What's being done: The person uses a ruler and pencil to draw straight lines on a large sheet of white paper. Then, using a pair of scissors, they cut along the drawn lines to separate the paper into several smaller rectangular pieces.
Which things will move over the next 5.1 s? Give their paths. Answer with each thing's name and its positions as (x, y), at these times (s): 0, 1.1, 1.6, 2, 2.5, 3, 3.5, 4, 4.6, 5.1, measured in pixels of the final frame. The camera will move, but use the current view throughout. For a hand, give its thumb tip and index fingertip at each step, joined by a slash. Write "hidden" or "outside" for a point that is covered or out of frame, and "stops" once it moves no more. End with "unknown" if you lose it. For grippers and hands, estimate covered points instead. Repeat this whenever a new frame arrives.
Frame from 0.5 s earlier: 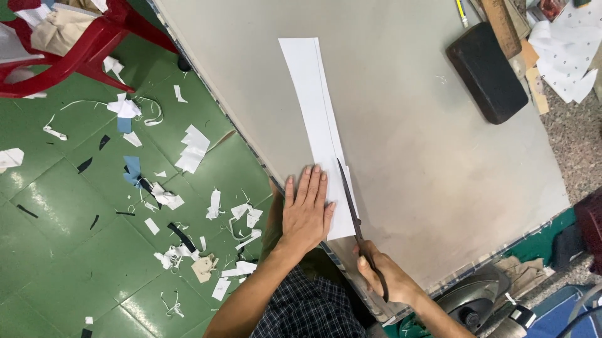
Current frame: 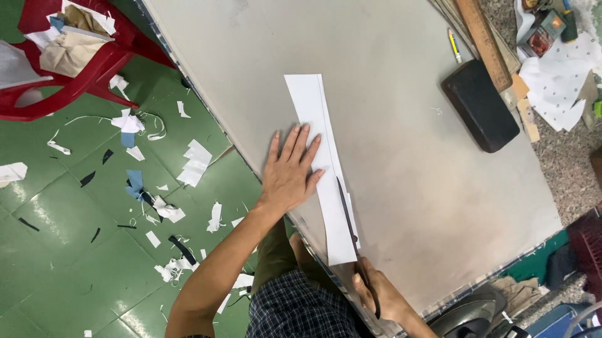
large black scissors: (355, 241) (355, 236) (347, 213) (347, 210) (346, 211) (344, 202) (337, 186) (335, 183) (335, 182) (331, 160)
long white paper strip: (328, 169) (325, 166) (323, 163) (324, 163) (323, 162) (321, 159) (315, 154) stops
left hand: (324, 169)/(320, 135) (321, 165)/(318, 132) (322, 166)/(319, 133) (323, 166)/(318, 133) (323, 167)/(318, 132) (323, 166)/(313, 130) (309, 116)/(310, 85) (311, 115)/(315, 83) (310, 113)/(315, 81) (309, 111)/(311, 77)
right hand: (350, 276)/(346, 274) (354, 266)/(352, 276) (341, 245)/(339, 245) (340, 240)/(338, 233) (340, 240)/(341, 248) (340, 235)/(340, 239) (332, 216)/(329, 209) (327, 213)/(325, 219) (324, 206)/(324, 219) (318, 187)/(319, 194)

